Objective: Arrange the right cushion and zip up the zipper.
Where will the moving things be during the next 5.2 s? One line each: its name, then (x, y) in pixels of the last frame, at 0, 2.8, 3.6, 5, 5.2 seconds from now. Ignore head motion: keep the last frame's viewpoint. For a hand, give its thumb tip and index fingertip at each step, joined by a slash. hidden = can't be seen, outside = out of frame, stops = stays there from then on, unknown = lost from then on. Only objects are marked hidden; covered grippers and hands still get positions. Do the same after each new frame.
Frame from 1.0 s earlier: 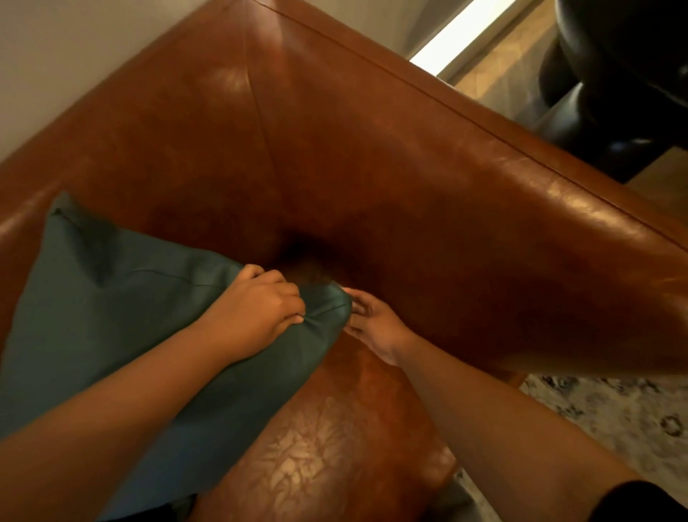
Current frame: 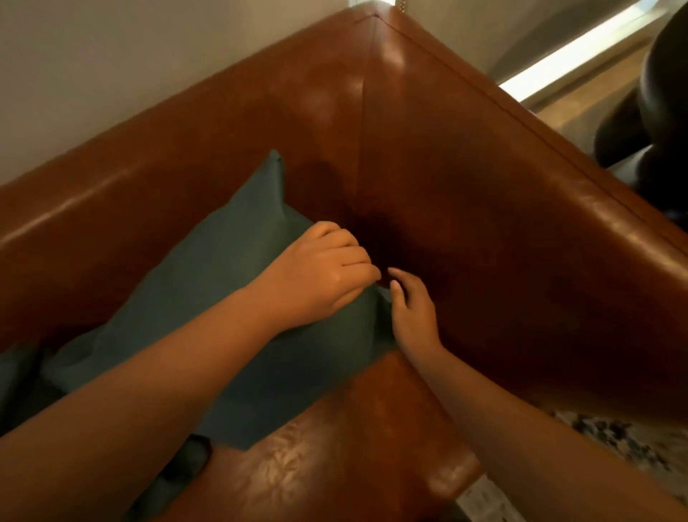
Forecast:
teal cushion: (242, 317) (264, 299) (275, 292) (293, 302) (248, 327)
left hand: (369, 275)/(373, 276) (230, 411)/(247, 407) (247, 430)/(228, 415) (236, 448)/(230, 429) (233, 444)/(231, 428)
right hand: (396, 280)/(390, 268) (195, 367)/(190, 380) (211, 391)/(207, 387) (78, 385)/(74, 397) (76, 338)/(75, 319)

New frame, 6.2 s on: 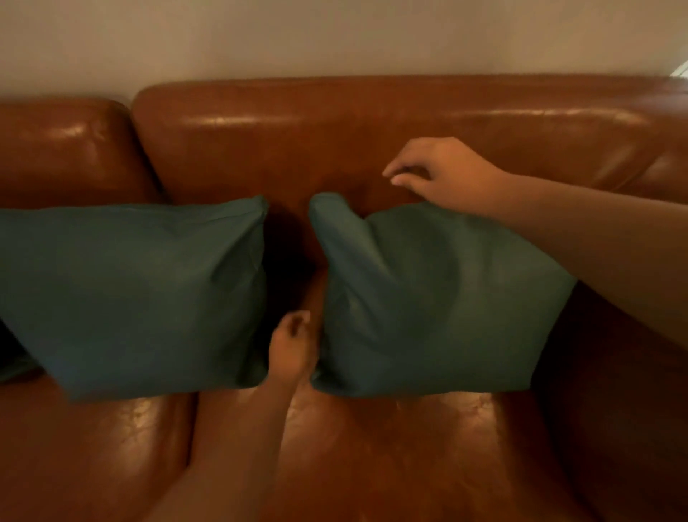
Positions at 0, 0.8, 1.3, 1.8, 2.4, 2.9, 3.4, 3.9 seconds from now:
teal cushion: (435, 298) (457, 298) (470, 282) (477, 281) (458, 255) (460, 264) (471, 270) (460, 263)
left hand: (306, 325)/(311, 319) (329, 195)/(328, 192) (318, 204)/(319, 195) (474, 262)/(444, 221) (453, 224)/(456, 188) (403, 233)/(417, 200) (435, 296)/(380, 285) (410, 258)/(365, 253)
right hand: (393, 176)/(385, 170) (578, 217)/(567, 209) (611, 190)/(600, 188) (501, 252)/(503, 223) (473, 219)/(486, 185) (489, 231)/(500, 193) (575, 292)/(604, 279) (553, 271)/(573, 267)

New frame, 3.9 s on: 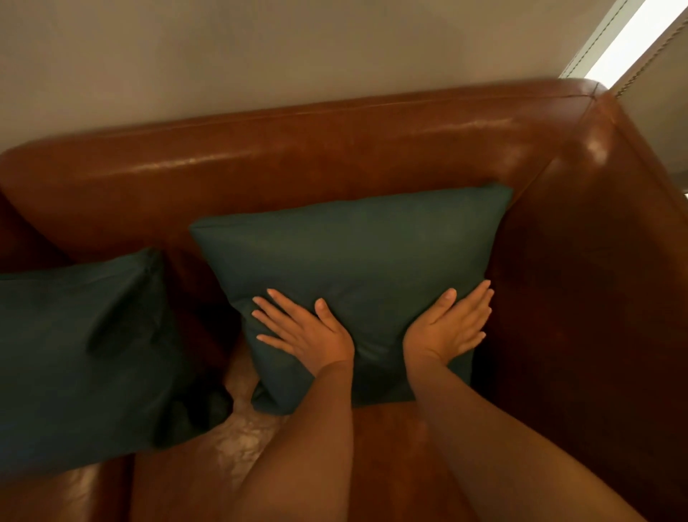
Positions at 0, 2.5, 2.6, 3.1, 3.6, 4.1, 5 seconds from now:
teal cushion: (360, 296) (366, 313) stops
left hand: (312, 295)/(272, 292) (235, 353)/(213, 333) (293, 327)/(258, 293) (303, 282)/(271, 251) (351, 292)/(326, 247) (258, 273)/(248, 240) (171, 258)/(181, 253)
right hand: (457, 293)/(485, 283) (333, 187)/(323, 174) (345, 248)/(334, 215) (389, 269)/(390, 230) (408, 277)/(408, 236) (460, 259)/(463, 224) (527, 207)/(519, 204)

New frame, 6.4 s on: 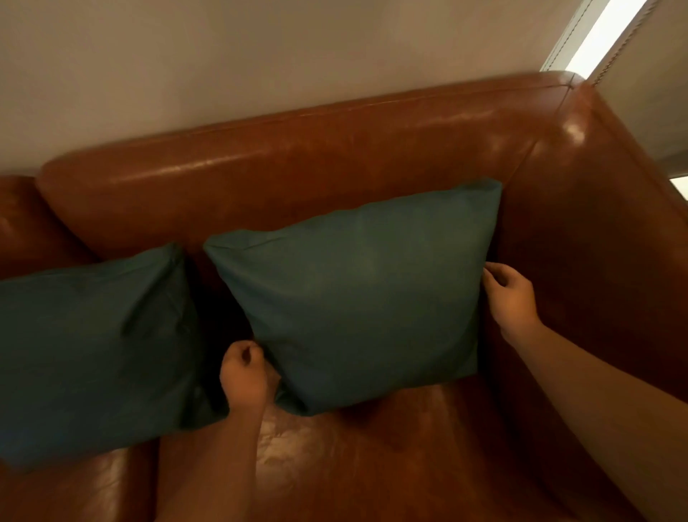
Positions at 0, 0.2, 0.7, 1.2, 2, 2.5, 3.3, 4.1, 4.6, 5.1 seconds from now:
teal cushion: (368, 296) (370, 296) (369, 292) (369, 292) (367, 295) (367, 297) (374, 284) (372, 289) (375, 284) (378, 289)
left hand: (251, 350)/(257, 349) (252, 351)/(261, 346) (321, 318)/(286, 300) (275, 331)/(243, 313) (223, 242)/(229, 241) (218, 242)/(231, 243) (217, 239)/(216, 241) (213, 240)/(214, 242) (215, 230)/(216, 232) (247, 295)/(209, 274)
right hand: (482, 266)/(476, 262) (490, 268)/(489, 258) (421, 303)/(443, 268) (454, 293)/(471, 252) (488, 171)/(474, 178) (503, 167)/(498, 189) (508, 173)/(509, 173) (506, 196)/(496, 176) (515, 188)/(506, 179) (515, 231)/(534, 215)

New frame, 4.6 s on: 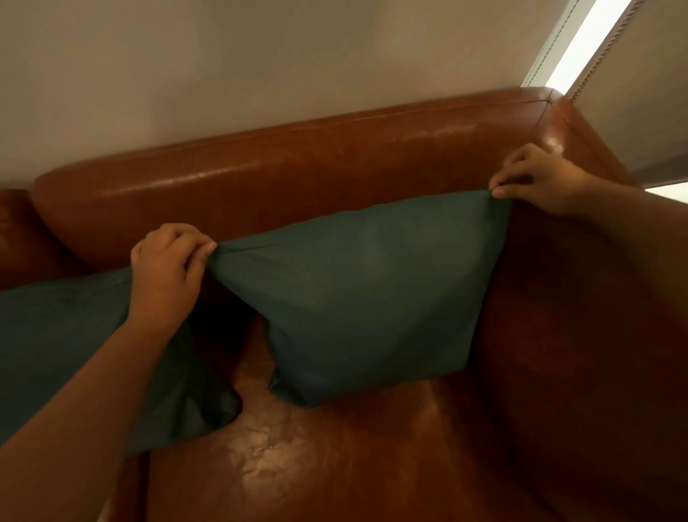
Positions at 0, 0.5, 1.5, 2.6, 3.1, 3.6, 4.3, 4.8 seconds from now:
teal cushion: (86, 366) (86, 366) (86, 366) (86, 366) (86, 366) (86, 366) (70, 368) (69, 367)
left hand: (205, 241)/(207, 243) (237, 305)/(200, 284) (354, 315)/(315, 286) (315, 291)/(306, 251) outside outside outside outside
right hand: (499, 198)/(490, 190) (498, 240)/(518, 224) (435, 301)/(462, 275) (467, 248)/(481, 224) (150, 333)/(145, 290) (106, 307)/(152, 277) (156, 263)/(157, 261) (79, 316)/(100, 283)

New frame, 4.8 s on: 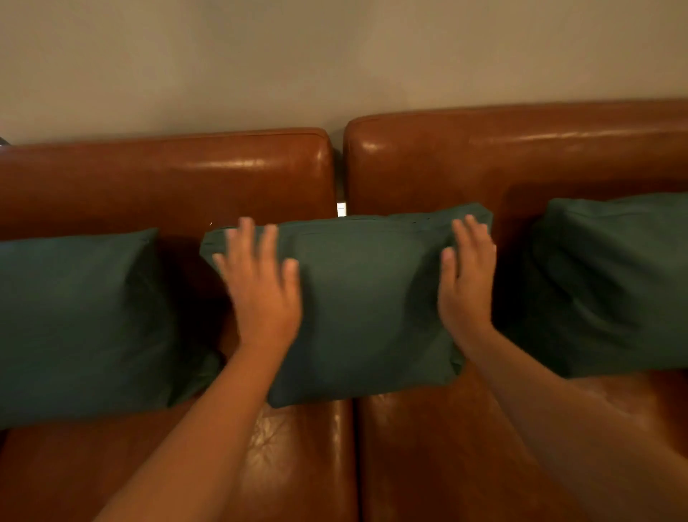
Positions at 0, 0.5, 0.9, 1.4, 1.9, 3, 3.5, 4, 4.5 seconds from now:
left hand: (288, 260)/(267, 228) (331, 284)/(322, 244) (299, 288)/(284, 252) (53, 292)/(43, 253) outside outside outside (64, 267)/(65, 244) (320, 233)/(308, 202)
right hand: (450, 249)/(458, 222) (433, 261)/(441, 228) (423, 266)/(428, 228) (147, 279)/(150, 232) (101, 252)/(167, 236) (69, 296)/(78, 255) (211, 252)/(236, 215) (258, 249)/(287, 226) (482, 228)/(496, 196)

